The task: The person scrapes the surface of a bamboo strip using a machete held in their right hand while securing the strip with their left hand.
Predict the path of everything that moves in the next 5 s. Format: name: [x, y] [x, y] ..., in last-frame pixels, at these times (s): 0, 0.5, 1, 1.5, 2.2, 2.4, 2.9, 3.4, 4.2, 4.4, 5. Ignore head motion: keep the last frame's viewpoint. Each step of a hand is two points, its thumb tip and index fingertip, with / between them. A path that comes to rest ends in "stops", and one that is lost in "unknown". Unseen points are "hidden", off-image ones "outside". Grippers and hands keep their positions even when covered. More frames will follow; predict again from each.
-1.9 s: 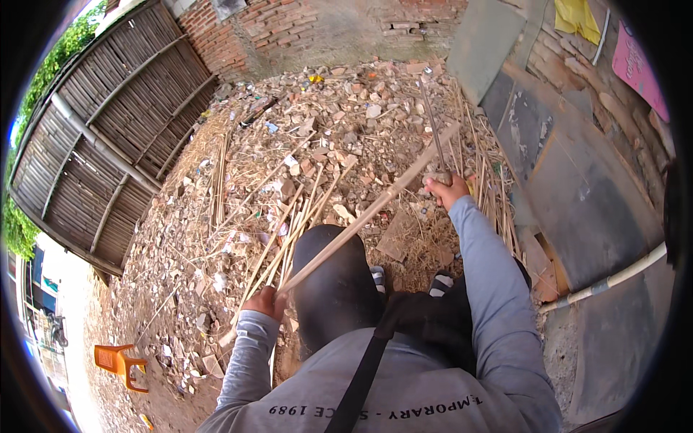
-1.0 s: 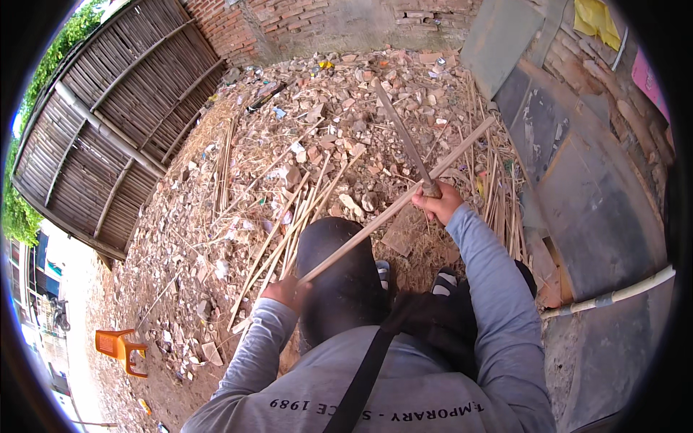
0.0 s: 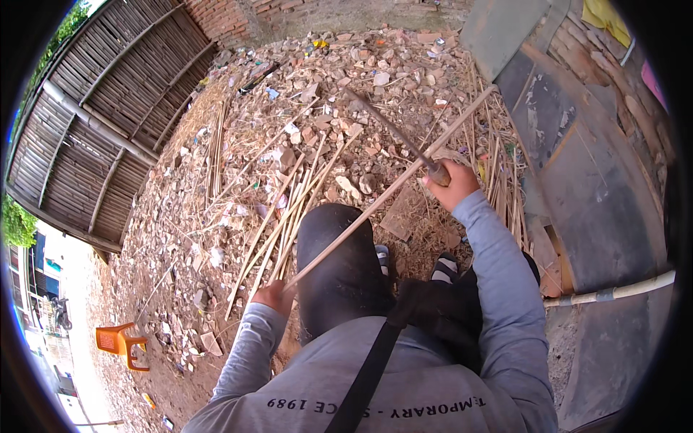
long flat bamboo strip: [377, 204] [382, 196] [383, 202] [385, 194] [387, 194] [390, 193] [396, 191] [391, 198] [389, 195] [393, 195] [391, 190]
machete with wooden handle: [400, 134] [376, 177] [362, 204] [376, 179] [384, 175] [364, 196] [371, 194] [382, 182] [373, 185] [396, 174] [380, 178]
left hand: [294, 288]/[282, 294] [303, 281]/[292, 289] [303, 279]/[291, 286] [306, 276]/[294, 283] [307, 272]/[295, 280] stops
right hand: [424, 182]/[434, 172] [415, 211]/[419, 199] [415, 216]/[417, 209] [416, 210]/[420, 203] [426, 203]/[430, 195] [422, 212]/[424, 203] [425, 212]/[427, 205] [427, 213]/[431, 202] [425, 212]/[427, 200] [432, 205]/[436, 196] [428, 207]/[430, 197]

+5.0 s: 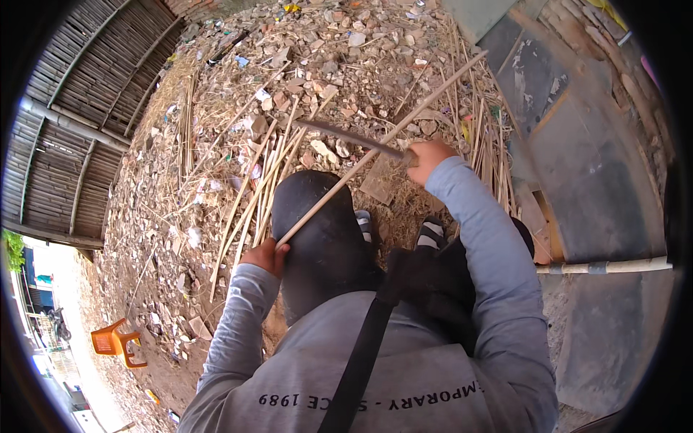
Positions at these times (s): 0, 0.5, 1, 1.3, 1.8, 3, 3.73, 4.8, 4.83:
machete with wooden handle: [360, 140] [358, 147] [367, 136] [357, 158] [378, 127] [377, 133] [374, 127] [363, 140] [356, 147]
right hand: [413, 171]/[415, 160] [417, 170]/[418, 158] [415, 171]/[421, 157] [407, 179]/[414, 157] [424, 155]/[431, 149] [414, 163]/[419, 151] [416, 162]/[425, 153] [413, 167]/[419, 157] [410, 172]/[416, 162]

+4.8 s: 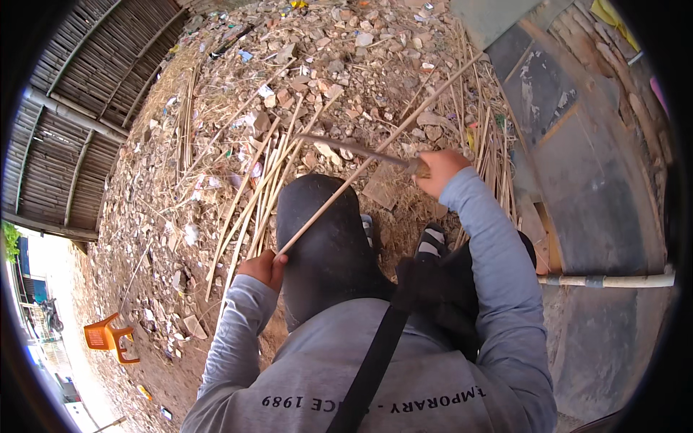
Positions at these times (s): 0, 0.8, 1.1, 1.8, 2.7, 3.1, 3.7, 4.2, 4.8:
machete with wooden handle: [364, 152] [349, 164] [347, 154] [355, 154] [378, 150] [370, 147] [354, 157] [379, 135] [360, 146]
right hand: [418, 179]/[424, 169] [410, 183]/[414, 173] [406, 180]/[410, 172] [411, 184]/[412, 173] [414, 180]/[418, 171] [412, 179]/[416, 166] [414, 185]/[416, 169] [422, 169]/[424, 158] [418, 175]/[421, 163]

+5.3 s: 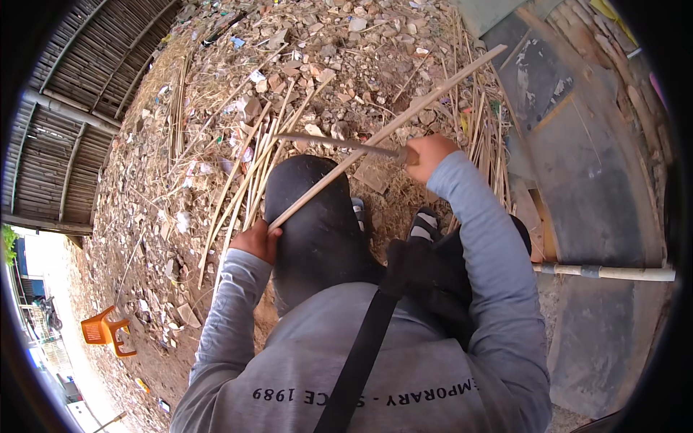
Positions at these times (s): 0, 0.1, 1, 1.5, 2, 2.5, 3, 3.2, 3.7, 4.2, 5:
long flat bamboo strip: [378, 137] [376, 133] [377, 144] [371, 151] [364, 136] [363, 142] [361, 137] [365, 146] [364, 148] [365, 133] [372, 152]
machete with wooden handle: [348, 144] [387, 114] [352, 144] [338, 159] [342, 142] [349, 127] [330, 148] [371, 114] [386, 107] [387, 95] [397, 114]
left hand: [279, 228]/[264, 233] [280, 227]/[265, 231] [273, 248]/[259, 255] [275, 254]/[261, 258] [278, 250]/[266, 255] [275, 247]/[262, 253] [273, 248]/[259, 253] [274, 243]/[260, 249] [272, 242]/[258, 248] [272, 240]/[260, 246] [266, 243]/[254, 247]
right hand: [416, 163]/[418, 152] [424, 155]/[428, 146] [416, 166]/[420, 155] [404, 171]/[406, 156] [400, 167]/[404, 157] [406, 157]/[411, 146] [397, 162]/[400, 149] [419, 149]/[423, 140] [426, 144]/[430, 134] [427, 138]/[436, 132] [433, 145]/[436, 135]

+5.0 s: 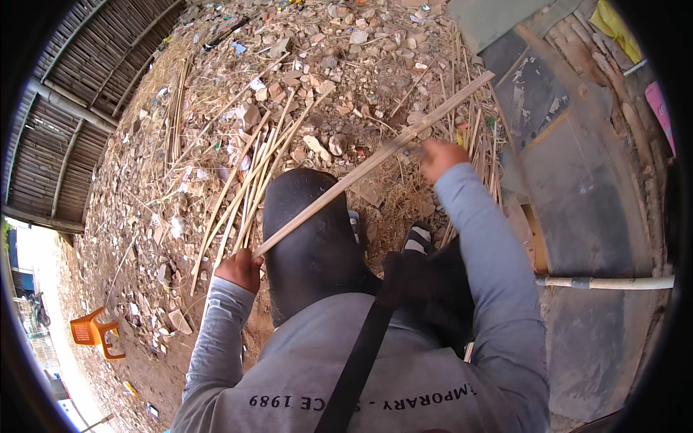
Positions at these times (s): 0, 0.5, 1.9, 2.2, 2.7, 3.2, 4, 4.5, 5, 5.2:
long flat bamboo strip: [366, 167] [367, 170] [354, 172] [358, 170] [360, 173] [362, 168] [355, 170] [358, 173] [352, 171] [350, 168]
machete with wooden handle: [391, 130] [403, 134] [383, 133] [386, 132] [374, 157] [343, 180] [335, 184] [395, 125] [329, 194] [384, 122]
left hand: [261, 256]/[249, 260] [258, 262]/[248, 264] [233, 271]/[226, 272] [237, 269]/[228, 272] [241, 269]/[232, 276] [242, 268]/[232, 274] [235, 270]/[227, 276] [234, 269]/[226, 275] [232, 274]/[225, 279] [232, 275]/[224, 278]
right hand: [425, 160]/[428, 151] [435, 166]/[439, 157] [433, 165]/[440, 154] [431, 165]/[442, 154] [423, 174]/[427, 163] [411, 185]/[413, 177] [405, 188]/[404, 176] [432, 167]/[436, 149] [409, 182]/[409, 171] [432, 161]/[433, 146]

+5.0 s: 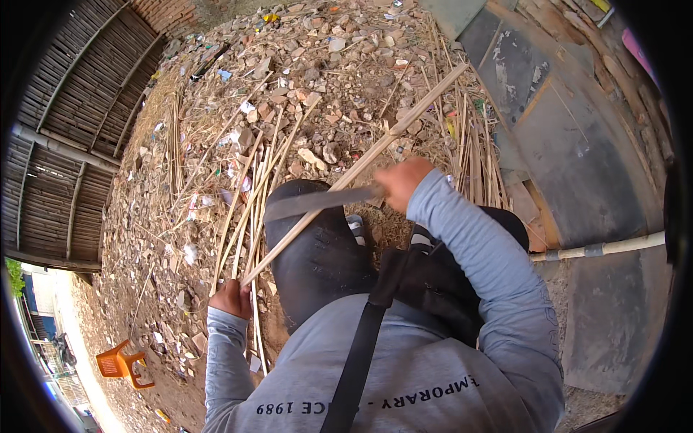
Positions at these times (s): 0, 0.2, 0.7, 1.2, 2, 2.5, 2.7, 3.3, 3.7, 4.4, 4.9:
long flat bamboo strip: [350, 174] [348, 172] [347, 172] [340, 174] [338, 178] [328, 176] [320, 197] [318, 202] [314, 196] [318, 201] [318, 195]
machete with wooden handle: [328, 199] [374, 122] [368, 123] [376, 123] [380, 118] [366, 115] [360, 131] [319, 201] [362, 130] [367, 123] [371, 131]
left hand: [246, 286]/[239, 291] [246, 287]/[239, 291] [241, 288]/[236, 291] [240, 287]/[233, 290] [234, 291]/[228, 298] [251, 282]/[235, 276] [265, 278]/[249, 281] [258, 275]/[247, 281] [251, 274]/[241, 280] [249, 275]/[239, 283] [238, 286]/[229, 294]
right hand: [404, 177]/[404, 166] [426, 154]/[425, 139] [417, 159]/[420, 145] [427, 154]/[428, 136] [427, 150]/[430, 137] [417, 155]/[420, 140] [409, 162]/[414, 146] [380, 197]/[379, 186] [404, 166]/[404, 154] [408, 161]/[409, 147] [415, 163]/[415, 149]

